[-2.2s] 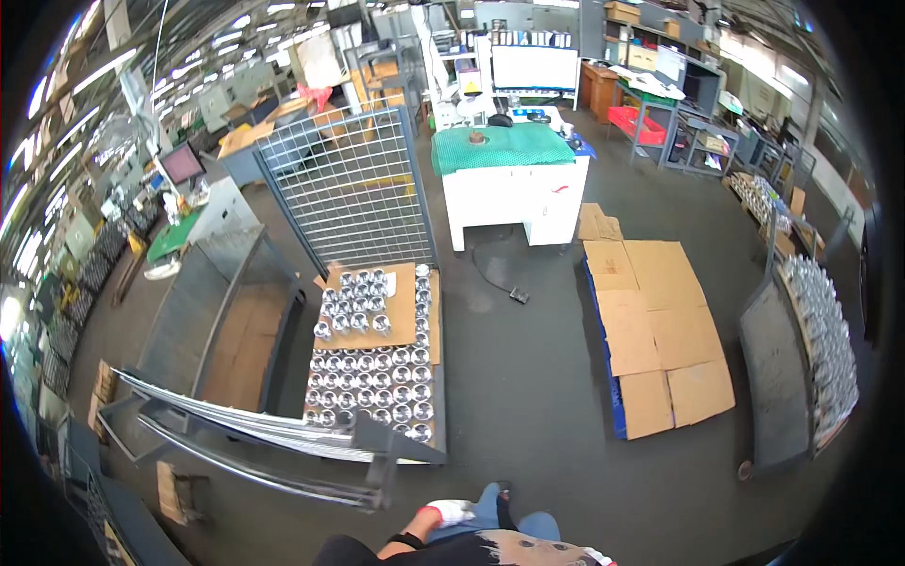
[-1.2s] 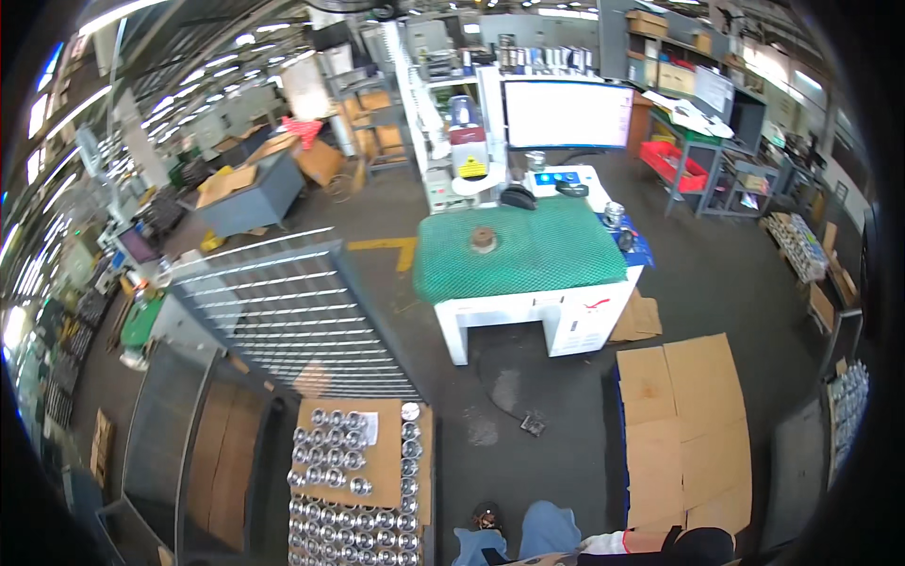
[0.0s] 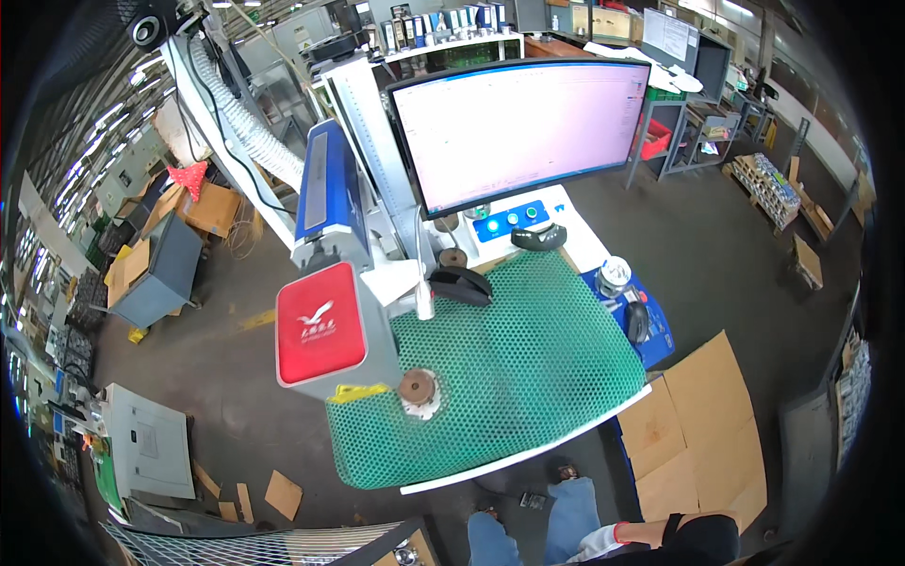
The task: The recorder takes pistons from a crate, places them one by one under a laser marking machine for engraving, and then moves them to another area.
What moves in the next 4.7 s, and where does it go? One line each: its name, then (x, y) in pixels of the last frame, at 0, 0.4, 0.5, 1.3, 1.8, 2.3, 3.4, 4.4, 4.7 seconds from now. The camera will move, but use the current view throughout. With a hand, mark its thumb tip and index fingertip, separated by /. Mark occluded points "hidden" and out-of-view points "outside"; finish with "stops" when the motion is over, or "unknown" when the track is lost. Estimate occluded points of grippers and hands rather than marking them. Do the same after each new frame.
left hand: (484, 540)/(471, 542) (522, 464)/(509, 454) (508, 423)/(493, 405) (508, 394)/(495, 377) (511, 385)/(493, 369) outside outside outside outside
right hand: outside/(582, 559) (642, 369)/(644, 363) (643, 340)/(645, 333) (491, 318)/(485, 297) (508, 366)/(492, 353) (511, 385)/(495, 369) (349, 560)/(337, 563) outside outside

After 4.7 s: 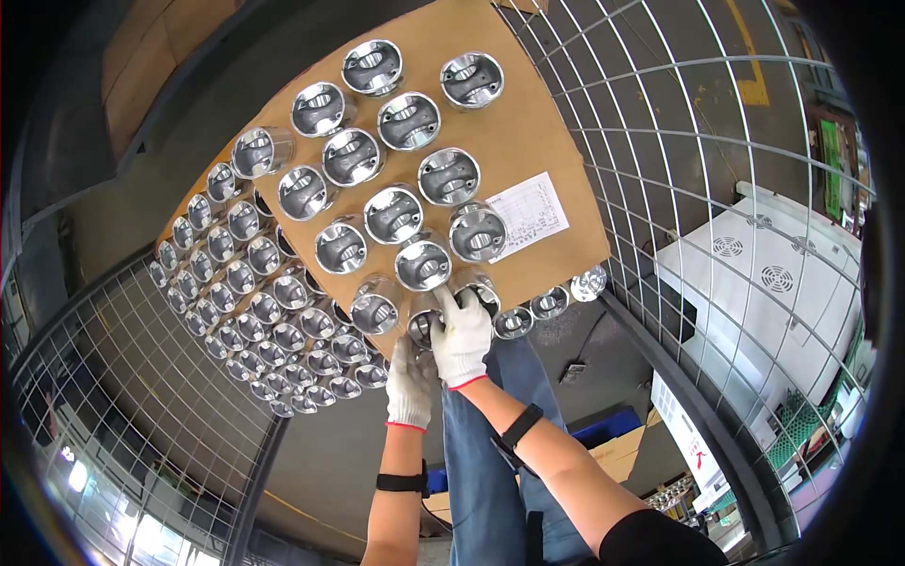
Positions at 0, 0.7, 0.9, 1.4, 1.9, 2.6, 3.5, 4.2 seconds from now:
white paper slip: (526, 214) (525, 216) (562, 199) outside outside hidden hidden hidden
left hand: (398, 341)/(415, 329) (451, 405)/(455, 390) (428, 439)/(433, 421) outside outside unknown
right hand: (443, 316)/(442, 289) (537, 221)/(552, 213) (581, 218)/(593, 216) outside outside unknown

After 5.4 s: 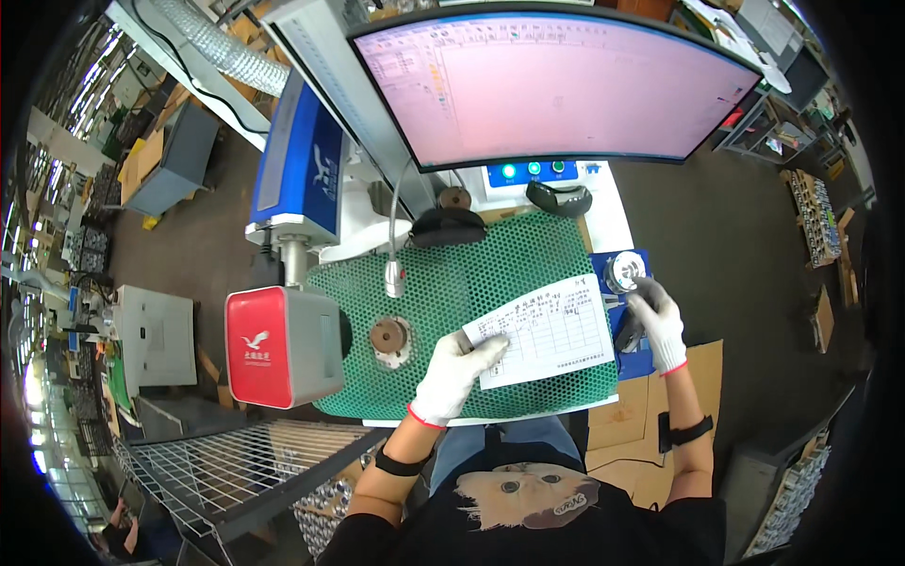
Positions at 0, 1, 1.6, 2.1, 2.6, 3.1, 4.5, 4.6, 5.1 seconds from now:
white paper slip: (542, 331) (575, 267) (601, 237) stops
single silver piston: (625, 272) (656, 281) (627, 252) (614, 219) hidden hidden hidden hidden hidden
bunch of three silver pistons: hidden hidden hidden hidden hidden (309, 532) (326, 485) (328, 483) (335, 489)
bunch of three silver pistons: hidden hidden hidden hidden hidden (311, 546) (343, 508) (342, 507) (327, 506)
left hand: (502, 342)/(506, 329) (550, 267)/(545, 268) (570, 305)/(553, 273) (537, 380)/(518, 342) (448, 526)/(438, 516) outside (363, 498)/(351, 497) (364, 499)/(350, 497) (346, 500)/(335, 500)
right hand: (633, 298)/(637, 282) (666, 274)/(657, 268) (616, 259)/(634, 232) (598, 233)/(614, 204) (446, 519)/(434, 506) (377, 547)/(373, 541) (354, 478)/(343, 473) (354, 474)/(345, 471) (373, 478)/(369, 476)

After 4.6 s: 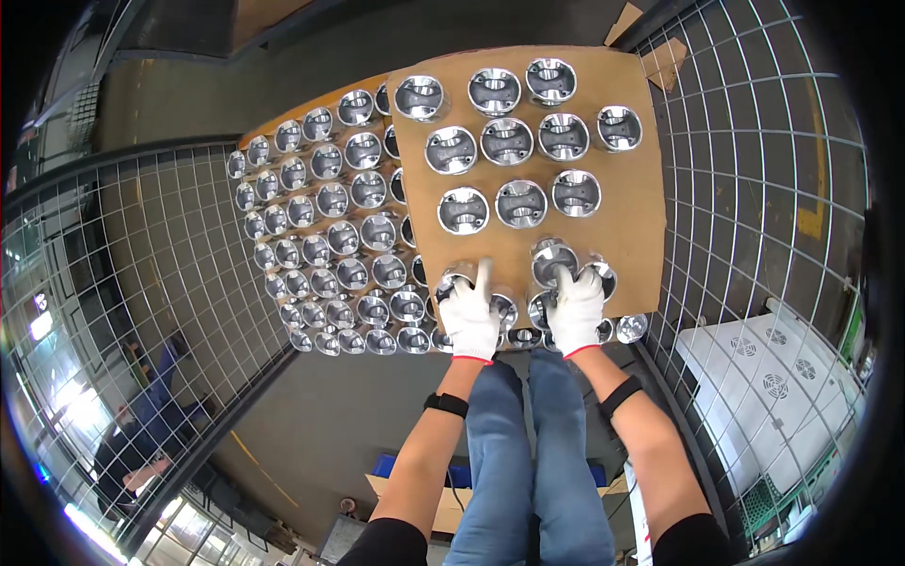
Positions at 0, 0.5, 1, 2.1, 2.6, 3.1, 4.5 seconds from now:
bunch of three silver pistons: (568, 283) (590, 359) (581, 502) outside outside outside hidden
bunch of three silver pistons: (475, 286) (463, 243) (399, 324) outside (744, 531) (746, 550) hidden
left hand: (489, 304)/(482, 264) (475, 261)/(461, 225) (407, 327)/(408, 289) outside (743, 532)/(748, 527) (723, 559)/(737, 556) (277, 459)/(259, 443)
right hand: (561, 294)/(562, 269) (576, 365)/(574, 350) (562, 464)/(571, 454) (482, 559)/(489, 559) outside (702, 554)/(707, 550) (594, 558)/(601, 548)

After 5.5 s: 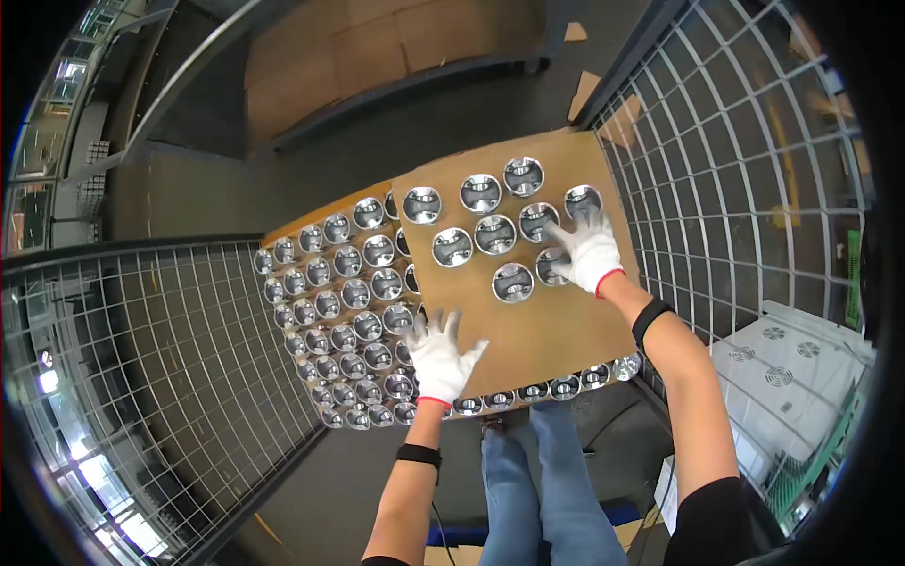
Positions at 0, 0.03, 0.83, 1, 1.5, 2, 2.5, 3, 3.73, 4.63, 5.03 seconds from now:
bunch of three silver pistons: (560, 231) (562, 232) (586, 315) (589, 329) stops
bunch of three silver pistons: (486, 255) (486, 255) (486, 255) (486, 255) (486, 255) (486, 255) (486, 255) (486, 255) (481, 258) (472, 341) (479, 344)
left hand: (480, 345)/(453, 312) (489, 337)/(460, 303) (483, 496)/(481, 479) (416, 514)/(403, 504) (405, 535)/(393, 519) outside/(402, 542) (397, 565)/(378, 544) (370, 528)/(352, 517) (478, 337)/(473, 329) (487, 356)/(475, 328) (494, 354)/(494, 334)
right hand: (560, 270)/(555, 231) (556, 263)/(549, 226) (583, 318)/(580, 312) (585, 337)/(583, 331) (529, 301)/(519, 282) (629, 536)/(632, 533) (612, 556)/(622, 548) (612, 484)/(623, 471) (487, 261)/(460, 249) (521, 241)/(522, 217) (512, 237)/(524, 231)

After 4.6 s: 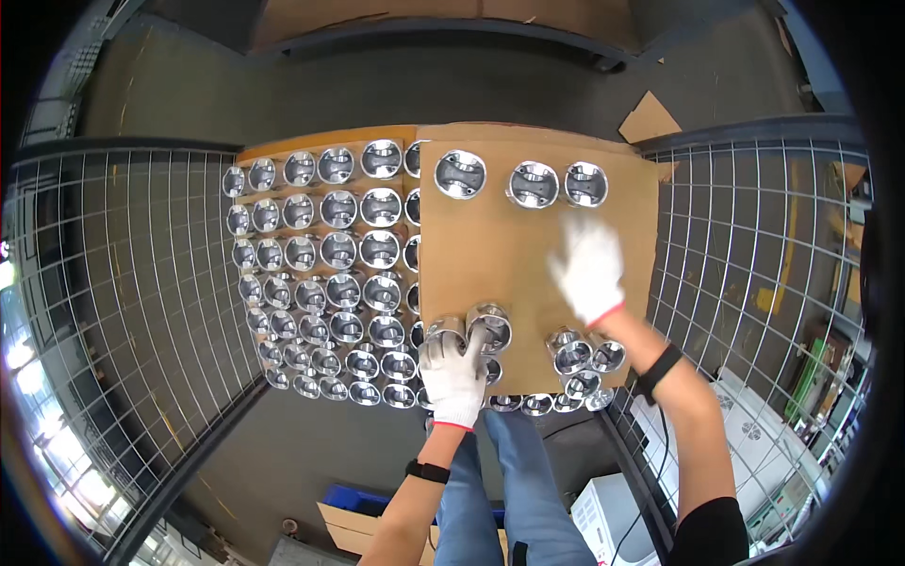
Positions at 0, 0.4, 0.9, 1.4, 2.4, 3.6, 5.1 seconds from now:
bunch of three silver pistons: (468, 345) (469, 344) (454, 386) (405, 505) outside outside hidden
bunch of three silver pistons: (526, 181) (524, 192) (485, 195) (485, 194) outside outside hidden
left hand: (477, 362)/(474, 330) (480, 357)/(487, 336) (466, 401)/(465, 389) (415, 522)/(412, 507) outside outside outside
right hand: (558, 253)/(569, 227) (546, 241)/(560, 239) (472, 240)/(476, 201) (483, 204)/(467, 179) outside outside outside

